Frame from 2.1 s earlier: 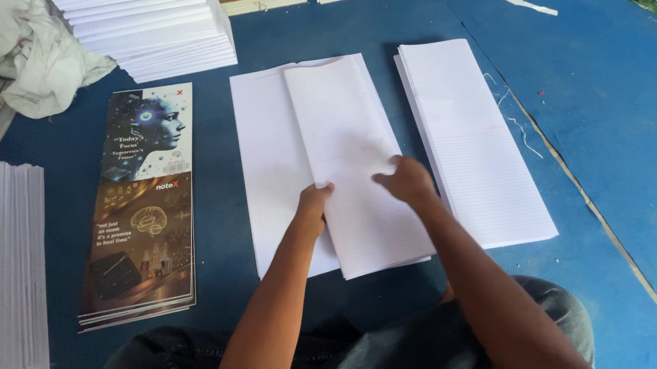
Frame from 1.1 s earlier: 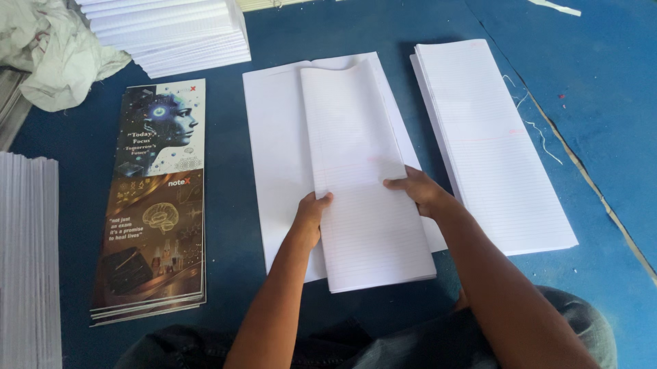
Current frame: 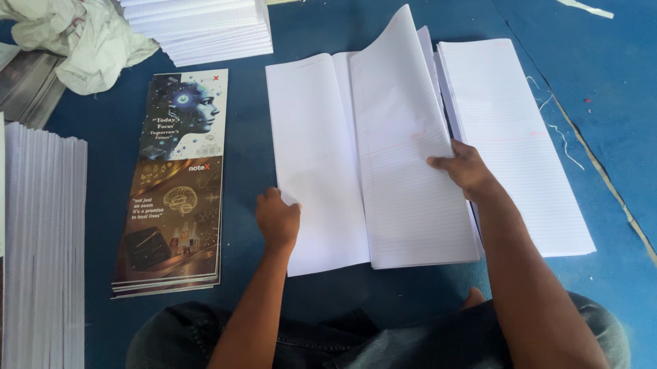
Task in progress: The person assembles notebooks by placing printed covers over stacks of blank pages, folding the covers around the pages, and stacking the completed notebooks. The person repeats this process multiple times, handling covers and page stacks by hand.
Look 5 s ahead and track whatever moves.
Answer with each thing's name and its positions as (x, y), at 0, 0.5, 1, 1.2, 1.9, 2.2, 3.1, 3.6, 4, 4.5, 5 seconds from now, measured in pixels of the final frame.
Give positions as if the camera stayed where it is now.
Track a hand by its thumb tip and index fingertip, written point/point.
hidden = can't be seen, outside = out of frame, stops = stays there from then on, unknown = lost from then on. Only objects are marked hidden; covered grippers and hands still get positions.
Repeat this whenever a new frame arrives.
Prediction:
folded bundle of lined pages: (409, 152) (410, 151) (409, 149) (410, 149) (410, 148) (412, 144) (418, 142) (415, 142) (391, 146) (382, 145) (378, 143)
white index sheet: (349, 160) (350, 159) (349, 157) (350, 157) (350, 158) (351, 157) (384, 147) (380, 148) (383, 148) (378, 146) (376, 144)
left hand: (297, 205)/(278, 193) (297, 206)/(291, 209) (291, 196)/(283, 198) (289, 197)/(281, 205) (286, 194)/(279, 196) (296, 187)/(284, 178) (363, 180)/(358, 161) (353, 165)/(347, 153) (327, 152)/(334, 145) (324, 153)/(330, 140) (319, 149)/(327, 136)
right hand: (429, 160)/(437, 146) (429, 160)/(435, 147) (431, 158)/(438, 143) (430, 156)/(437, 142) (431, 153)/(437, 141) (431, 148)/(437, 135) (418, 155)/(422, 140) (417, 152)/(420, 137) (417, 144)/(417, 134) (407, 147)/(406, 138) (406, 146)/(406, 140)

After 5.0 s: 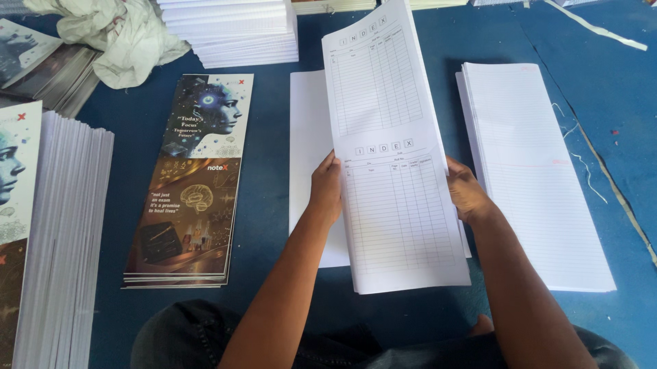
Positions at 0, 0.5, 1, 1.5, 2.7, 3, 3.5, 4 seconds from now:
folded bundle of lined pages: (396, 157) (394, 156) (391, 156) (387, 161) (379, 178) (379, 181) (381, 176) (384, 176)
white index sheet: (393, 158) (391, 157) (388, 155) (383, 162) (377, 177) (377, 181) (380, 175) (382, 176)
left hand: (337, 159)/(345, 147) (335, 159)/(344, 149) (337, 151)/(346, 155) (348, 164)/(351, 164) (340, 173)/(346, 178) (344, 176)/(347, 181) (347, 187)/(351, 195) (355, 197)/(356, 199)
right hand: (425, 162)/(424, 156) (426, 161)/(423, 157) (421, 164)/(416, 155) (411, 173)/(408, 163) (406, 175)/(405, 187) (398, 192)/(398, 193) (398, 188)/(407, 182) (399, 189)/(399, 192)

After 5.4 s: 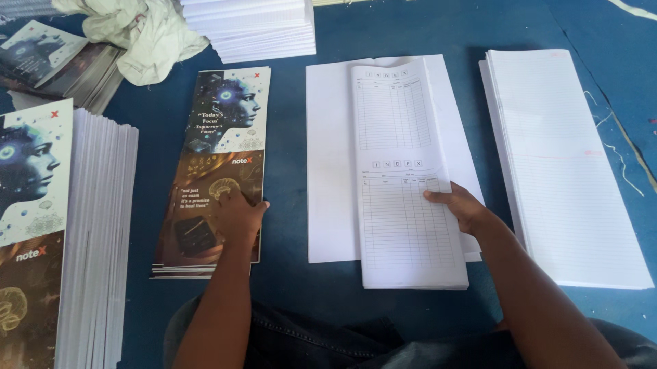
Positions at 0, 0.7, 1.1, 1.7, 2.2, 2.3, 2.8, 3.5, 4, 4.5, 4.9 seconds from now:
folded bundle of lined pages: (403, 172) (405, 173) (406, 174) (404, 173) (423, 158) (431, 153) (429, 152) (415, 161) (408, 162) (397, 152) (395, 152)
white index sheet: (401, 173) (403, 173) (404, 174) (403, 173) (421, 158) (427, 151) (427, 152) (413, 159) (408, 159) hidden hidden
printed noteX notebook cover: (220, 162) (213, 163) (211, 162) (233, 165) (298, 165) (313, 161) (358, 163) (388, 168) (385, 164) (391, 148) (390, 150)
left hand: (268, 206)/(232, 189) (255, 193)/(253, 183) (262, 204)/(245, 176) (278, 202)/(251, 171) (340, 203)/(324, 174) (356, 202)/(341, 175) (390, 196)/(389, 175) (432, 199)/(417, 172) (346, 183)/(331, 174) (350, 175)/(337, 158) (353, 178)/(341, 160)
right hand: (421, 193)/(431, 188) (421, 194)/(429, 187) (423, 195)/(431, 189) (419, 193)/(427, 184) (441, 180)/(445, 169) (450, 173)/(453, 163) (448, 171)/(453, 162) (430, 182)/(426, 171) (431, 177)/(427, 168) (429, 175)/(425, 165) (427, 174)/(423, 165)

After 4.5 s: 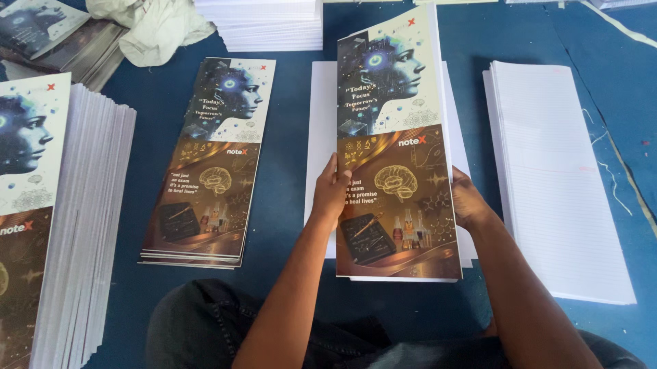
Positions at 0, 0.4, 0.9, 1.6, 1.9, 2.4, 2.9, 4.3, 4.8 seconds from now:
folded bundle of lined pages: (398, 152) (397, 152) (399, 171) stops
printed noteX notebook cover: (394, 147) (395, 149) (394, 166) (395, 168) (396, 168) (398, 165) (399, 160) (397, 165) (397, 165)
left hand: (349, 172)/(337, 154) (352, 175)/(341, 156) (354, 186)/(348, 167) (354, 186)/(342, 169) (354, 187)/(341, 169) (359, 188)/(346, 165) (359, 180)/(344, 161) (363, 186)/(341, 165) (363, 185)/(342, 166)
right hand: (429, 178)/(425, 168) (427, 176)/(423, 167) (424, 193)/(421, 179) (426, 193)/(420, 179) (427, 193)/(422, 180) (429, 198)/(426, 183) (429, 200)/(426, 183) (429, 197)/(425, 186) (429, 193)/(427, 180)

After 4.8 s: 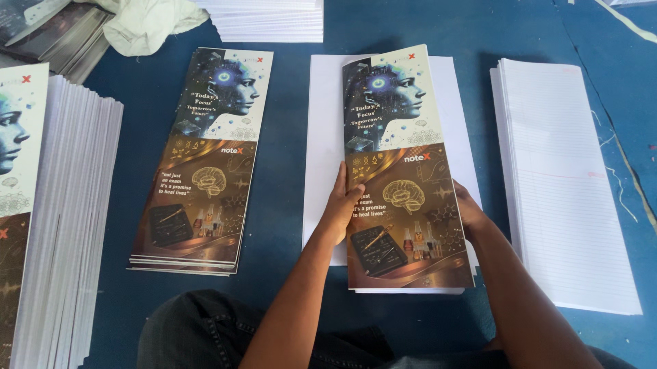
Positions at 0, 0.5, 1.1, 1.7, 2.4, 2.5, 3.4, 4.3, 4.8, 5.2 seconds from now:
left hand: (364, 185)/(342, 165) (364, 186)/(343, 163) (364, 187)/(343, 163) (363, 189)/(336, 165) (365, 189)/(339, 164) (365, 189)/(339, 164) (369, 189)/(340, 162) (367, 190)/(339, 162) (368, 189)/(338, 161) (359, 184)/(351, 178)
right hand: (431, 193)/(428, 180) (431, 196)/(426, 181) (426, 199)/(425, 183) (426, 196)/(422, 183) (428, 200)/(425, 188) (430, 196)/(424, 187) (433, 193)/(428, 181) (451, 165)/(429, 176) (422, 183)/(423, 181) (422, 187)/(419, 187)

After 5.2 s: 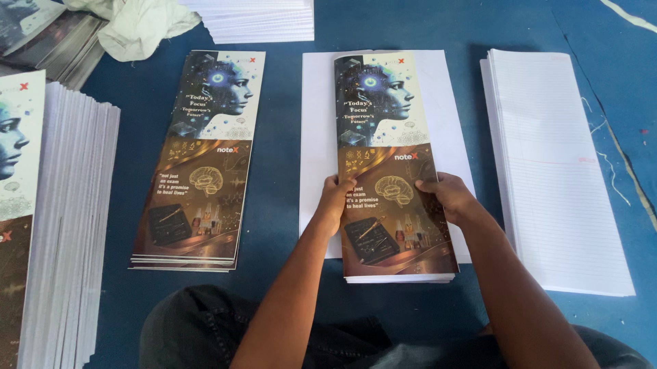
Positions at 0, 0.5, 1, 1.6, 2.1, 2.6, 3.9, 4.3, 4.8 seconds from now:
folded bundle of lined pages: (392, 165) (387, 167) (381, 171) (366, 169) (261, 160) (54, 171) outside outside outside
printed noteX notebook cover: (389, 160) (386, 162) (380, 165) (366, 164) (260, 154) (52, 165) outside outside outside
left hand: (354, 181)/(347, 175) (358, 190)/(352, 171) (350, 193)/(345, 174) (332, 190)/(331, 172) (221, 189)/(219, 167) (1, 215)/(3, 183) outside outside outside
right hand: (417, 182)/(415, 182) (417, 180)/(412, 181) (415, 189)/(411, 191) (402, 190)/(400, 184) (308, 183)/(307, 176) (118, 190)/(123, 182) outside/(12, 265) outside/(22, 258) outside/(26, 264)

